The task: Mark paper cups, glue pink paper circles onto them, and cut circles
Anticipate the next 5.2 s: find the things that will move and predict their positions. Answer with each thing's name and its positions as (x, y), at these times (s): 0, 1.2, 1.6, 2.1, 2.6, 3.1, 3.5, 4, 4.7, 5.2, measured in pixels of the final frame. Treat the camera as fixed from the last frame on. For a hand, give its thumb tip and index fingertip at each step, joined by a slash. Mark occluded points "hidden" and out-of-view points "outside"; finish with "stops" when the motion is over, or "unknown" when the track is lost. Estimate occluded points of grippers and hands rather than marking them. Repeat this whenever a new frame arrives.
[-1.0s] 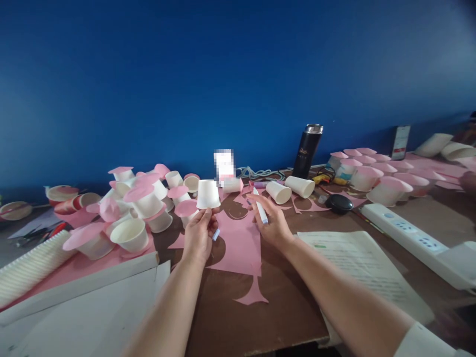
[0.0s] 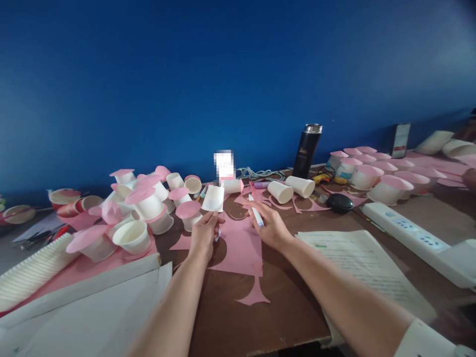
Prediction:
white marker pen: (256, 213) (258, 214) (254, 213) (257, 210) (255, 210) (256, 210) (253, 208) (250, 210) (238, 202) (228, 208)
small light-blue marker cap: (217, 236) (219, 234) (227, 229) (227, 222) (227, 216) (231, 220) (234, 220) (235, 220) (232, 217) (223, 218)
left hand: (220, 210)/(222, 221) (223, 237)/(216, 237) (228, 230)/(225, 233) (230, 225)/(229, 220) (224, 217)/(223, 216) (232, 220)/(232, 220) (238, 223)/(237, 223) (237, 222)/(239, 223) (233, 217)/(236, 219) (224, 221)/(226, 222)
right hand: (252, 215)/(242, 205) (251, 212)/(243, 201) (244, 212)/(244, 222) (247, 208)/(249, 219) (246, 208)/(250, 222) (248, 206)/(250, 221) (249, 203)/(250, 218) (246, 206)/(246, 216) (262, 194)/(258, 204) (263, 218)/(265, 213)

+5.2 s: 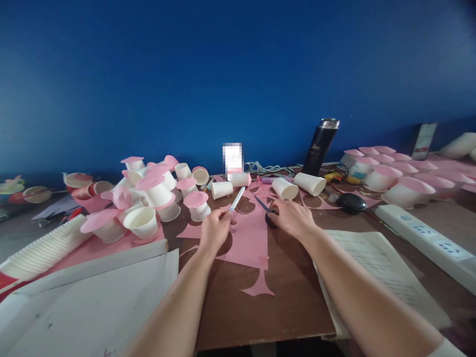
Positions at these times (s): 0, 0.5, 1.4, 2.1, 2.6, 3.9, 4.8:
black-handled scissors: (267, 209) (268, 205) (259, 199) (271, 189) (269, 194) (274, 199) (294, 178)
pink paper sheet: (248, 239) (248, 239) (248, 233) (239, 202) (249, 202) (260, 221) (246, 185)
left hand: (232, 213)/(233, 214) (223, 211)/(223, 202) (230, 223)/(231, 227) (224, 203)/(222, 206) (226, 203)/(220, 204) (239, 206)/(236, 220) (229, 199)/(229, 205)
right hand: (270, 213)/(272, 208) (271, 213)/(272, 208) (258, 201)/(256, 196) (267, 192)/(267, 189) (265, 196)/(258, 199) (272, 213)/(263, 204) (286, 181)/(280, 181)

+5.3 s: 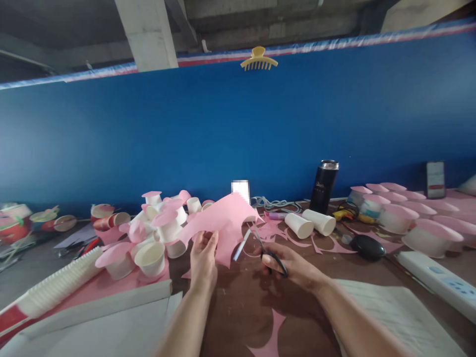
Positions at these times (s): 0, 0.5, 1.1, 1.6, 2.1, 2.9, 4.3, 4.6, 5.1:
pink paper sheet: (223, 221) (238, 225) (239, 226) (239, 227) (240, 226) (241, 224) hidden (239, 224) (237, 225)
left hand: (218, 231)/(214, 238) (234, 239)/(228, 244) (235, 241)/(230, 245) (239, 242)/(232, 246) stops
right hand: (263, 257)/(257, 256) (258, 255)/(254, 252) (256, 255)/(257, 253) (255, 256)/(261, 257) (258, 254)/(263, 258) (256, 254)/(262, 256) (255, 253)/(261, 259) (255, 256)/(260, 260) (254, 259)/(254, 255)

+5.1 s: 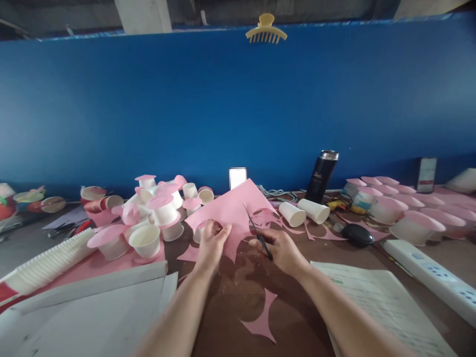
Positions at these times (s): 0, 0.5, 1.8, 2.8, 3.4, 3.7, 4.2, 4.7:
left hand: (230, 223)/(221, 231) (233, 227)/(222, 232) (232, 227)/(222, 230) (228, 225)/(223, 219) (224, 222)/(216, 213) stops

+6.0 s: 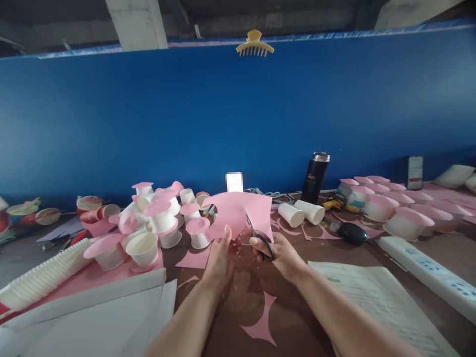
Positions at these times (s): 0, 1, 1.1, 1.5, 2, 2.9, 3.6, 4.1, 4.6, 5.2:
pink paper sheet: (238, 213) (235, 216) (235, 216) (233, 217) (231, 216) (229, 218) (228, 217) (228, 219) stops
left hand: (228, 227)/(239, 238) (232, 229)/(234, 231) (232, 229)/(233, 231) (231, 229)/(232, 234) (229, 228)/(228, 239) (228, 226)/(228, 234) (227, 227)/(225, 236) (230, 229)/(230, 234) (228, 229)/(228, 235) (225, 226)/(223, 230)
right hand: (252, 239)/(248, 240) (248, 244)/(245, 237) (248, 244)/(245, 237) (249, 244)/(246, 239) (249, 245)/(246, 238) (249, 245)/(246, 237) (245, 251)/(242, 243) stops

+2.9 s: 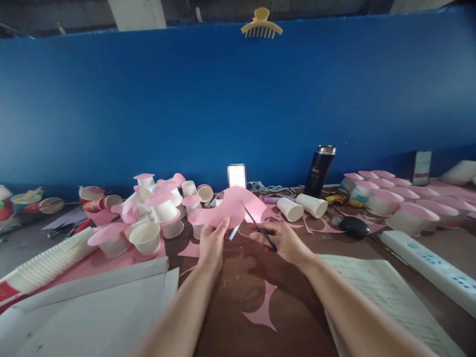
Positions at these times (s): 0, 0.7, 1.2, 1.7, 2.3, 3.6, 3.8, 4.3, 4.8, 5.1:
black-handled scissors: (257, 227) (255, 232) (255, 231) (254, 230) (255, 231) (249, 234) (251, 233) stops
left hand: (231, 218)/(230, 225) (229, 218)/(227, 227) (232, 221)/(232, 226) (230, 220)/(230, 226) (227, 217)/(225, 221) (230, 220)/(231, 231) (234, 222)/(235, 232) (234, 223)/(235, 233) (232, 222)/(232, 230) (230, 220)/(231, 228)
right hand: (251, 236)/(248, 229) (247, 241)/(244, 234) (248, 239)/(243, 232) (248, 239)/(244, 232) (247, 239)/(245, 237) (242, 243)/(237, 238) (243, 241)/(240, 236) (244, 239)/(241, 237) (244, 240)/(241, 233) (245, 239)/(242, 233)

